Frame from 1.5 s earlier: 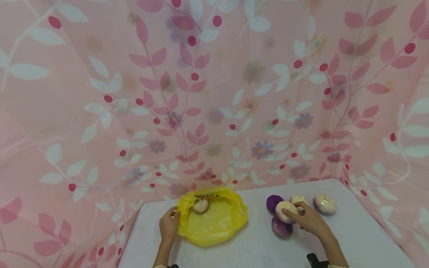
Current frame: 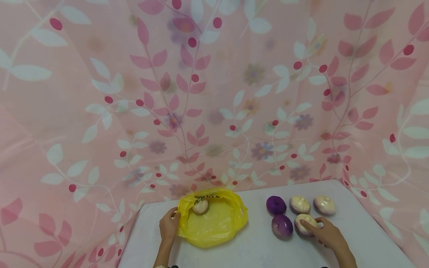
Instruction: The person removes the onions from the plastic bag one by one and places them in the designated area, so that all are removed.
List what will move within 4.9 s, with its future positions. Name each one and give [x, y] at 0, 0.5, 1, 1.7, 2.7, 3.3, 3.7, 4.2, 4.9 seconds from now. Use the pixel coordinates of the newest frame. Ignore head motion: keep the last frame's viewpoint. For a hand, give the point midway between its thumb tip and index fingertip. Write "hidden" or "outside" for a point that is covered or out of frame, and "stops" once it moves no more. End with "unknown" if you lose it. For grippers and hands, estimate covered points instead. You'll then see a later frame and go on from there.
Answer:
right hand: [310, 223] [310, 225] [314, 225] [313, 215] [291, 207] [271, 204] [256, 203] [241, 203] [224, 202]

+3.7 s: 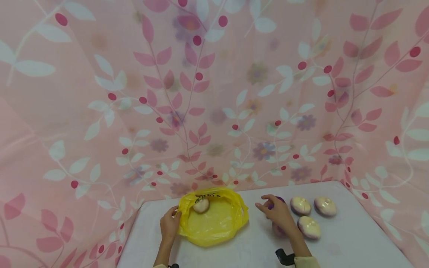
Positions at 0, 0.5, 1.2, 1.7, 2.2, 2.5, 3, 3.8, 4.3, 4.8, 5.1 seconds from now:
right hand: [258, 202] [243, 202] [226, 201] [216, 203] [208, 202] [204, 203] [202, 204] [201, 203] [198, 201] stops

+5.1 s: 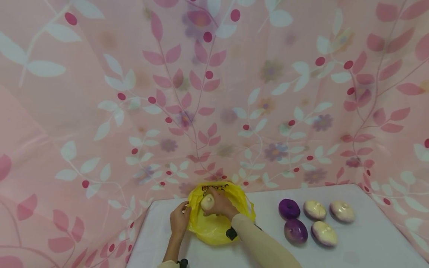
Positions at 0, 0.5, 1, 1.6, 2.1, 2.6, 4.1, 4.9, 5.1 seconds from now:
white and purple onion: [208, 203] [207, 203] [208, 204] [209, 206] [210, 207] [212, 208] [224, 207] [243, 203] [248, 201]
right hand: [205, 202] [205, 204] [205, 205] [206, 206] [208, 209] [209, 210] [220, 208] [241, 204] [245, 202]

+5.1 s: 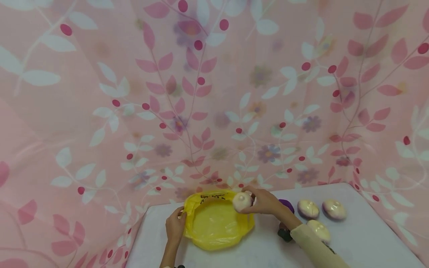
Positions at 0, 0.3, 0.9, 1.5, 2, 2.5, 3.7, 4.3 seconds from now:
white and purple onion: [243, 202] [251, 202] [268, 203] [286, 205] [302, 209] [319, 215] [339, 227] hidden
right hand: [240, 203] [248, 203] [266, 205] [287, 205] [303, 209] [320, 215] [344, 226] unknown

